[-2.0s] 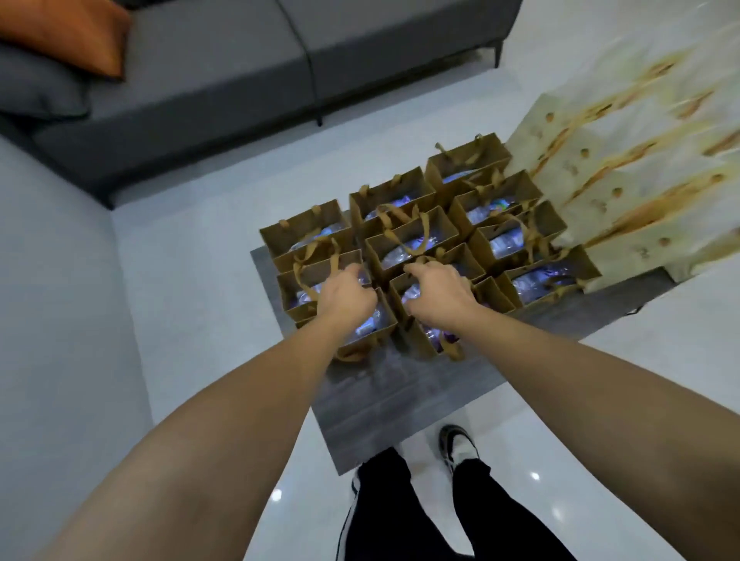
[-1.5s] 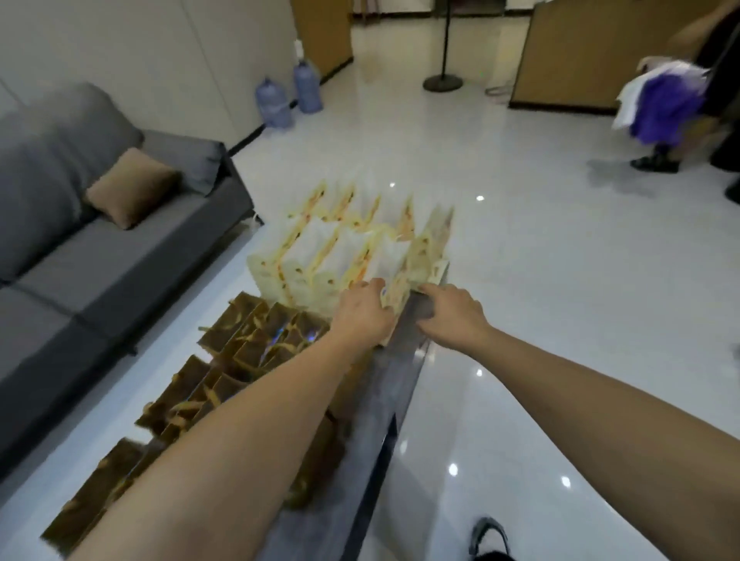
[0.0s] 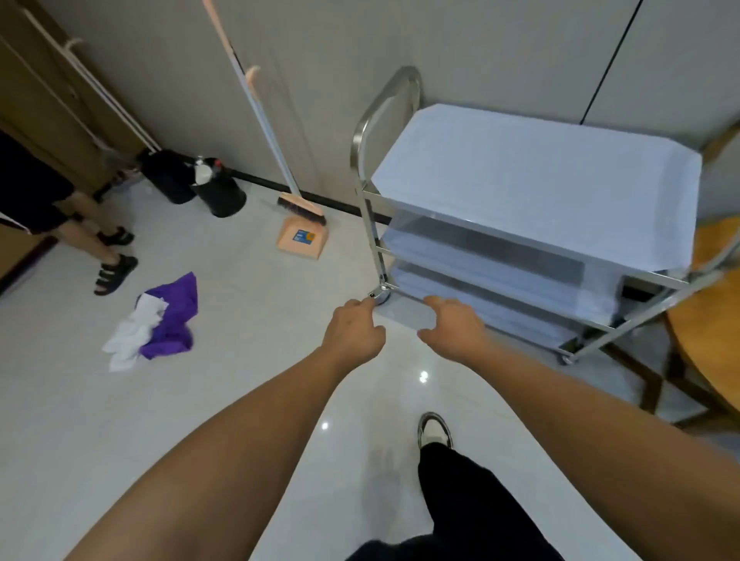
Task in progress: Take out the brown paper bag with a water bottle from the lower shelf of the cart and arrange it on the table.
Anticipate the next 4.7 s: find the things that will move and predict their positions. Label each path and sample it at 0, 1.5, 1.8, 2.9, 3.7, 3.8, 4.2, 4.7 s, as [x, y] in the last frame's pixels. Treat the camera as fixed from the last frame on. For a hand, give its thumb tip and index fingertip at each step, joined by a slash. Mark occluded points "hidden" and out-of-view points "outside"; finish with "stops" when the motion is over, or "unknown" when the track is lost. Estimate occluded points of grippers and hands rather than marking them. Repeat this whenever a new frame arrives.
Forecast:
brown paper bag with water bottle: hidden [438, 249] [439, 249] [438, 265] [422, 298] [410, 307] [413, 321] [644, 462]
left hand: [378, 326]/[372, 299] [416, 273]/[417, 268] [420, 269]/[419, 257] [416, 269]/[415, 265] [399, 301]/[402, 295] [397, 303]/[396, 298] [393, 320]/[387, 316] [658, 385]/[620, 373]
right hand: [422, 332]/[426, 298] [434, 269]/[439, 251] [436, 255]/[445, 239] [429, 284]/[433, 262] [419, 304]/[419, 302] [425, 300]/[424, 297] [420, 300]/[422, 312] outside

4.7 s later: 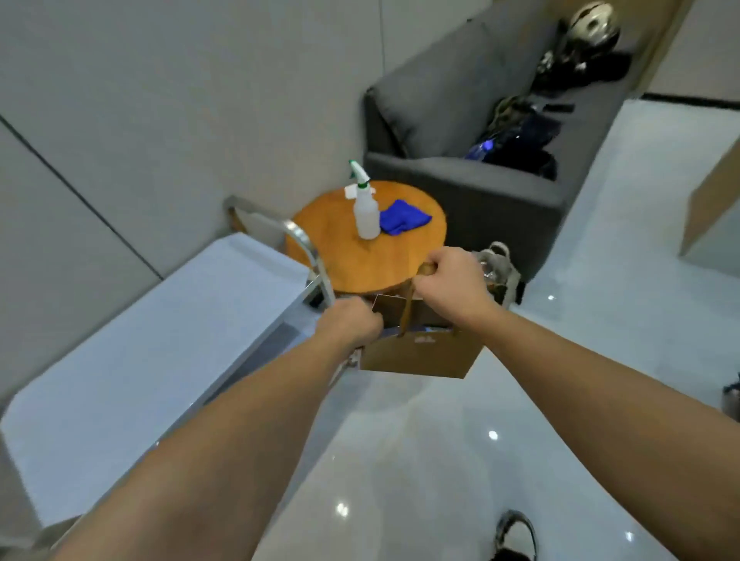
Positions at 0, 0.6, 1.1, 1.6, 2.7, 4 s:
brown paper bag with water bottle: [423, 340] outside outside outside outside outside
left hand: [380, 314]/[369, 331] [739, 163]/[730, 171] outside outside outside outside
right hand: [422, 281]/[427, 286] outside outside outside outside outside

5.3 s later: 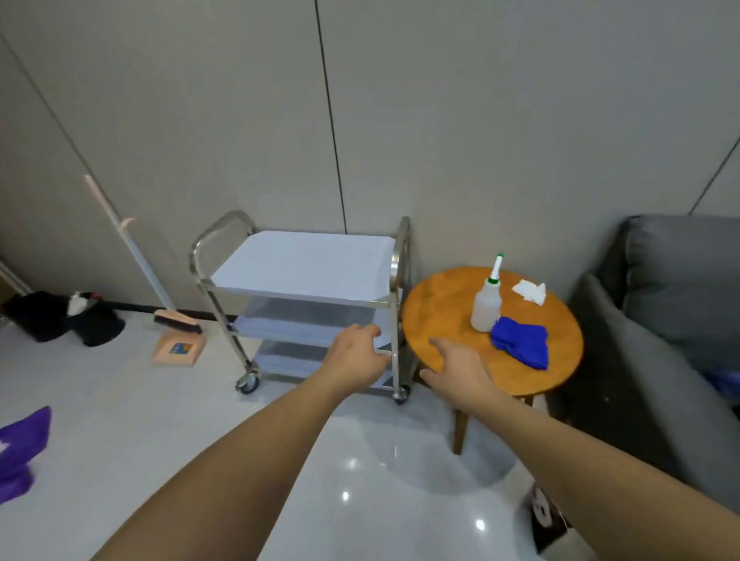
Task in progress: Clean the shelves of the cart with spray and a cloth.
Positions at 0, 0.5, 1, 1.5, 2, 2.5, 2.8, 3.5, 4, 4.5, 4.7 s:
white spray bottle with green nozzle: [488, 300] [488, 300] [488, 300] [488, 300] [494, 299] [482, 305] [459, 306] [375, 288] [365, 295] [342, 310] [338, 306]
left hand: [386, 351]/[376, 325] [481, 293]/[470, 276] [498, 260]/[491, 247] [497, 284]/[489, 264] [498, 294]/[495, 282] [486, 297]/[486, 290] [461, 298]/[457, 291] [341, 265]/[339, 264] [334, 256]/[333, 256] [311, 262]/[313, 262] [307, 263]/[309, 264]
right hand: [425, 369]/[431, 343] [501, 304]/[514, 286] [519, 276]/[532, 263] [515, 302]/[529, 298] [499, 286]/[515, 271] [474, 279]/[482, 274] [443, 272]/[450, 275] [373, 254]/[374, 247] [358, 250]/[358, 260] [343, 264]/[341, 273] [339, 266]/[339, 270]

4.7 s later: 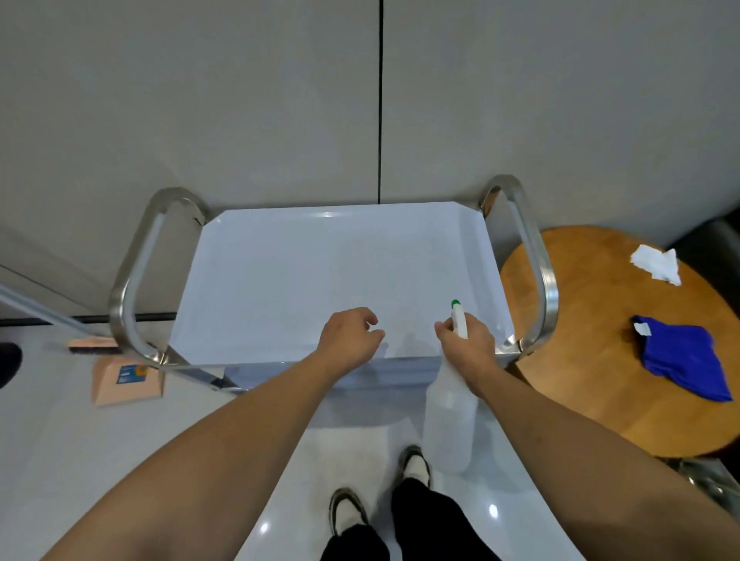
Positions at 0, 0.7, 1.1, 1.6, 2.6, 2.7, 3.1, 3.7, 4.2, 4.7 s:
white spray bottle with green nozzle: [452, 396] [367, 369] [301, 369] [235, 384] [269, 428] [280, 432] [291, 432] [311, 420] [374, 409] [425, 425]
left hand: [379, 327]/[373, 318] [310, 326]/[305, 325] [250, 334]/[247, 330] [189, 354]/[190, 351] [222, 442]/[220, 430] [234, 437]/[230, 425] [253, 416]/[245, 400] [280, 407]/[276, 390] [342, 405]/[339, 389] [388, 408]/[386, 394]
right hand: [441, 322]/[444, 331] [346, 290]/[346, 306] [270, 287]/[271, 308] [202, 301]/[203, 321] [234, 404]/[242, 425] [247, 405]/[254, 422] [265, 379]/[268, 397] [295, 369]/[296, 384] [366, 361]/[366, 373] [421, 368]/[423, 385]

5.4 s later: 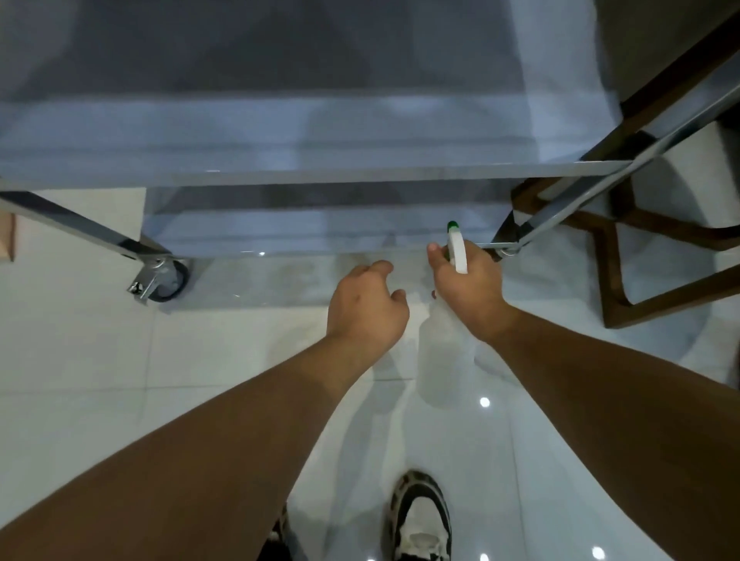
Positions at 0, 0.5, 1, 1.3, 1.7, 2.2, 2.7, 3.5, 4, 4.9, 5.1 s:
white spray bottle with green nozzle: [446, 326] [436, 319] [360, 315] [303, 315] [231, 327] [151, 318] hidden hidden hidden outside outside
left hand: [396, 283]/[385, 257] [388, 282]/[379, 259] [323, 287]/[314, 265] [258, 289]/[249, 267] [176, 306]/[168, 286] [45, 314]/[47, 287] unknown
right hand: [431, 240]/[434, 261] [422, 238]/[425, 256] [331, 235]/[338, 256] [255, 234]/[264, 254] [165, 244]/[176, 266] [65, 266]/[87, 285] unknown

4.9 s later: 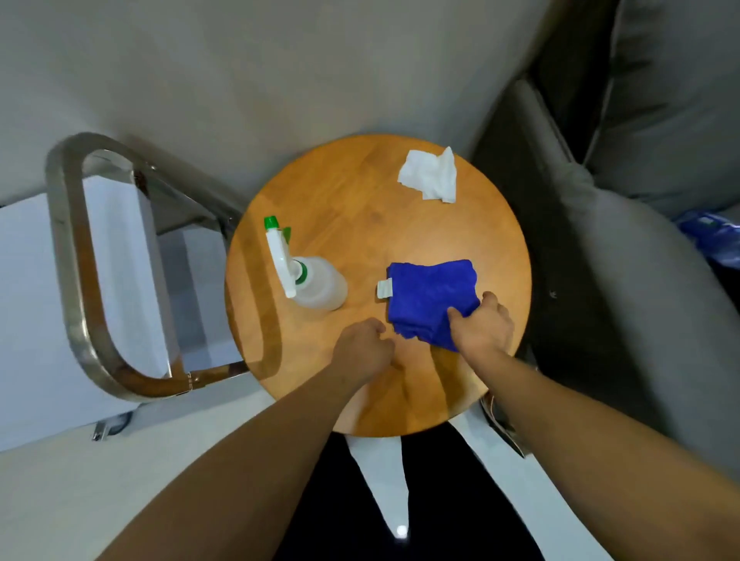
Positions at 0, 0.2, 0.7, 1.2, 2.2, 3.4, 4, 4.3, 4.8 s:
blue cloth: [432, 301] [432, 302] [424, 327] [237, 485] [93, 344] [103, 289] [92, 211] [114, 238] [123, 356]
left hand: [387, 340]/[382, 329] [405, 340]/[397, 332] [386, 357]/[378, 343] [166, 474]/[172, 461] [14, 387]/[18, 368] [52, 376]/[34, 281] [47, 374]/[35, 279] [46, 377]/[32, 278] [45, 377]/[29, 275]
right hand: [449, 306]/[479, 297] [447, 295]/[473, 302] [440, 318]/[450, 302] [210, 479]/[227, 450] [13, 378]/[48, 324] [39, 312]/[67, 262] [32, 234]/[63, 191] [59, 257]/[93, 216] [60, 379]/[100, 333]

